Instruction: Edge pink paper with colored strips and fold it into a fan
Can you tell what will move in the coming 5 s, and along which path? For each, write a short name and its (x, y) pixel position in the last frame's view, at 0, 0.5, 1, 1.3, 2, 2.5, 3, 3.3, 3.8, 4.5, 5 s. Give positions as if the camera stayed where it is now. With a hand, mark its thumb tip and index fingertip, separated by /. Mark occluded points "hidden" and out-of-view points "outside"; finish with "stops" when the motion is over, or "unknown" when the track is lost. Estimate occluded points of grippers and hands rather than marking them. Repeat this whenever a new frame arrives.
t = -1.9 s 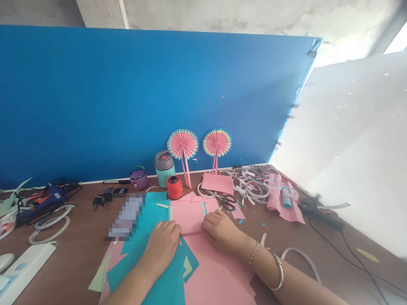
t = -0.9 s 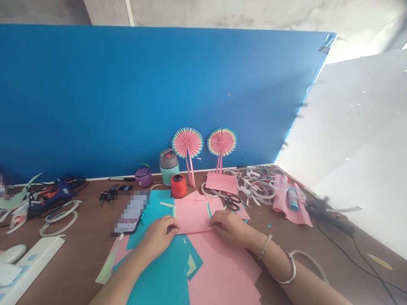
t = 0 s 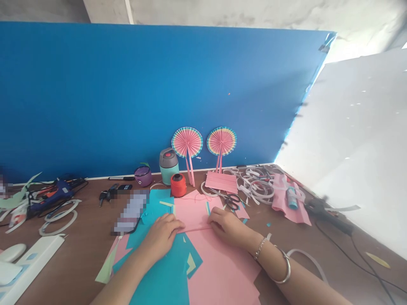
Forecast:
pleated pink paper with colored edge strips: (193, 218) (193, 217) (192, 217) (192, 216) (192, 217) (182, 217) (177, 216) (193, 220) stops
left hand: (177, 227)/(185, 231) (174, 230)/(192, 229) (175, 231)/(193, 231) (185, 235)/(192, 238) (170, 224)/(180, 226) (189, 226)/(193, 229) (172, 226)/(179, 209) (181, 228)/(190, 212) (184, 230)/(189, 233) (181, 230)/(186, 235) (179, 225)/(185, 228)
right hand: (216, 222)/(211, 227) (217, 226)/(202, 225) (209, 228)/(200, 231) (206, 230)/(203, 235) (216, 226)/(213, 231) (210, 225)/(201, 226) (211, 235)/(206, 232) (202, 239)/(194, 232) (216, 222)/(211, 227) (219, 224)/(213, 228) (216, 219)/(212, 223)

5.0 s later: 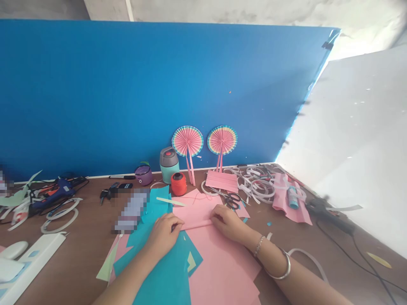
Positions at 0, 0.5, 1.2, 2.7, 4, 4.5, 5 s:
left hand: (179, 224)/(185, 227) (179, 225)/(185, 226) (172, 228)/(186, 233) (186, 223)/(193, 219) (177, 220)/(180, 225) (176, 220)/(180, 222) (176, 225)/(196, 222)
right hand: (217, 218)/(212, 222) (216, 220)/(211, 220) (217, 223)/(208, 228) (205, 230)/(197, 225) (213, 216)/(210, 222) (213, 216)/(208, 220) (210, 224)/(194, 223)

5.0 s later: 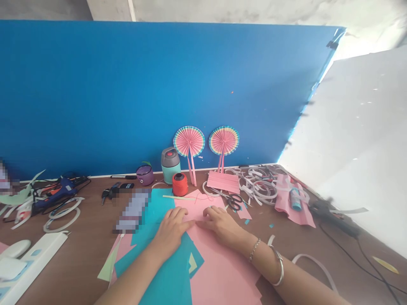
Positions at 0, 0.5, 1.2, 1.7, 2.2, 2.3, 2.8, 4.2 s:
pleated pink paper with colored edge strips: (196, 216) (195, 217) (185, 209) (196, 211) (197, 220) (198, 221) (197, 219) (197, 217)
left hand: (177, 225)/(197, 223) (168, 223)/(184, 220) (188, 218)/(188, 225) (182, 219)/(189, 210) (187, 228)/(191, 234) (185, 229)/(188, 235) (180, 224)/(187, 226) (176, 223)/(191, 220)
right hand: (211, 225)/(196, 224) (216, 222)/(209, 226) (207, 227)/(196, 227) (212, 230)/(200, 226) (212, 224)/(208, 229) (214, 225)/(209, 229) (214, 219)/(209, 220) (213, 216)/(206, 214)

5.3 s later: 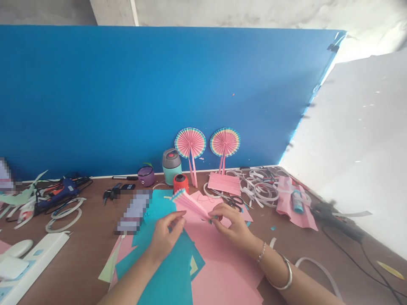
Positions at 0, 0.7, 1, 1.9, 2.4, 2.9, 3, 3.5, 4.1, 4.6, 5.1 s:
pleated pink paper with colored edge strips: (192, 206) (197, 219) (199, 220) (197, 220) (197, 219) (197, 219) (197, 219) (195, 220) (184, 211) (198, 210) (198, 223)
left hand: (182, 219)/(185, 218) (186, 222)/(197, 213) (185, 227)/(195, 220) (181, 222)/(184, 227) (180, 221)/(183, 225) (179, 225)/(194, 226) (180, 226)/(195, 227) (168, 224)/(182, 223) (192, 219)/(194, 224) (185, 221)/(194, 213) (186, 229)/(191, 232)
right hand: (215, 219)/(209, 218) (208, 230)/(198, 222) (212, 222)/(209, 228) (215, 219)/(213, 224) (216, 219)/(213, 223) (211, 223)/(199, 224) (210, 225)/(197, 226) (217, 223)/(208, 226) (207, 227)/(196, 226) (210, 227)/(195, 221) (216, 226)/(206, 228)

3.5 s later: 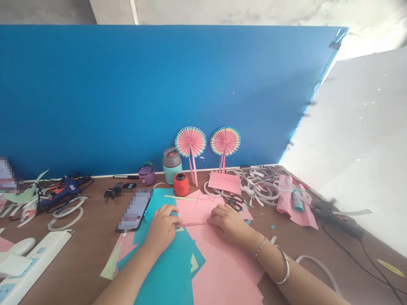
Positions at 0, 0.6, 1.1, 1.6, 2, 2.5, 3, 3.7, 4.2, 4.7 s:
pleated pink paper with colored edge strips: (195, 219) (184, 210) (198, 209) (198, 221) stops
left hand: (168, 223)/(182, 222) (193, 218)/(195, 222) (186, 220)/(194, 212) (186, 227)/(191, 230) (182, 225)/(187, 231) (180, 222)/(187, 225) (180, 220)/(184, 224) (179, 220)/(185, 224) (177, 223)/(197, 220) (175, 222)/(189, 228)
right hand: (217, 222)/(208, 224) (207, 226)/(197, 224) (211, 226)/(195, 220) (216, 224)/(206, 226) (220, 223)/(211, 225) (219, 220)/(210, 222) (217, 217)/(211, 221) (215, 215)/(211, 216) (216, 215)/(208, 215) (217, 219)/(208, 223)

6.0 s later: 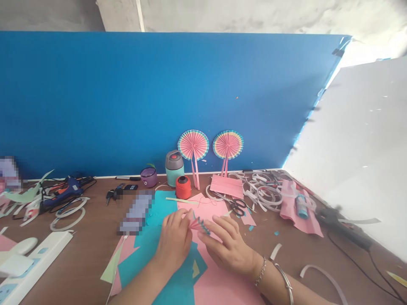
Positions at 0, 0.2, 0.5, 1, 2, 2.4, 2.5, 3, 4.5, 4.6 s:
pleated pink paper with colored edge strips: (198, 224) (200, 222) (201, 223) (201, 228) (201, 226) (200, 226) (200, 226) (200, 227) (199, 208) (198, 207)
left hand: (186, 227)/(195, 213) (190, 231)/(201, 216) (188, 228)/(194, 229) (188, 232)/(193, 236) (184, 231)/(193, 233) (180, 230)/(188, 233) (179, 231)/(188, 235) (180, 229)/(189, 232) (172, 211)/(173, 202) (179, 211)/(180, 208)
right hand: (211, 238)/(197, 235) (212, 230)/(199, 231) (215, 223)/(211, 229) (218, 229)/(208, 230) (219, 227)/(209, 231) (217, 222)/(214, 228) (217, 223)/(214, 228) (218, 224)/(214, 230) (219, 215)/(214, 217) (218, 215)/(213, 217)

